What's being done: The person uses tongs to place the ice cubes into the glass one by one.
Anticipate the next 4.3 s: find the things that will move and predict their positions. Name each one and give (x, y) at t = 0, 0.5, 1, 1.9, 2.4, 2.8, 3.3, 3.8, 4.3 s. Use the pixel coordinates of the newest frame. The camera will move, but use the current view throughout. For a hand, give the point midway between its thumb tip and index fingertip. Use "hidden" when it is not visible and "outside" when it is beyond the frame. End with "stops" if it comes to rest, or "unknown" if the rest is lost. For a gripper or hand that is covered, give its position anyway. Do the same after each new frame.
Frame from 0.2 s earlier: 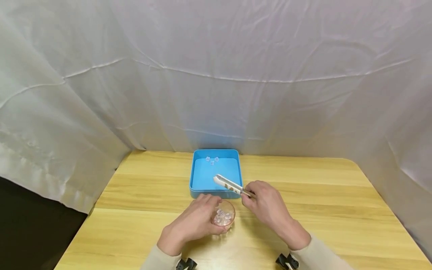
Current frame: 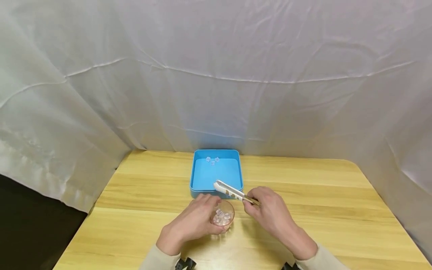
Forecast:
white and gold tongs: (234, 192) (241, 207) (245, 219) (246, 222) (246, 221) (247, 222) (251, 210) (245, 176) (237, 165)
clear ice cube: (217, 184) (220, 197) (222, 210) (222, 213) (222, 213) hidden hidden hidden hidden
right hand: (248, 202) (256, 216) (259, 228) (260, 231) (259, 230) (259, 230) (264, 218) (257, 185) (248, 173)

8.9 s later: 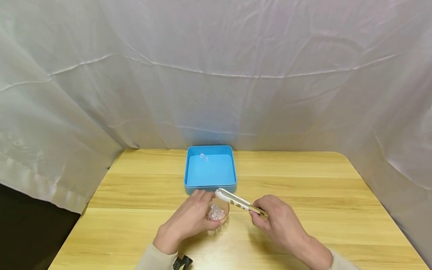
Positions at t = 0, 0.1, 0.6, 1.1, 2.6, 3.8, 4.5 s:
white and gold tongs: (240, 202) (239, 205) (238, 214) (239, 214) (239, 214) (241, 182) (229, 160)
clear ice cube: (219, 192) (218, 194) (217, 203) (217, 203) hidden hidden hidden
right hand: (254, 211) (253, 215) (251, 223) (252, 223) (253, 223) (255, 191) (240, 168)

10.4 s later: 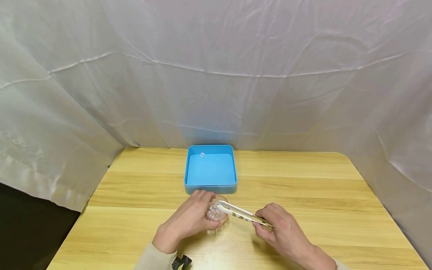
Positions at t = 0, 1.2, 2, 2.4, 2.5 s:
white and gold tongs: (243, 214) (243, 214) (242, 196) (232, 168) (230, 164)
right hand: (256, 220) (257, 221) (256, 204) (245, 177) (242, 172)

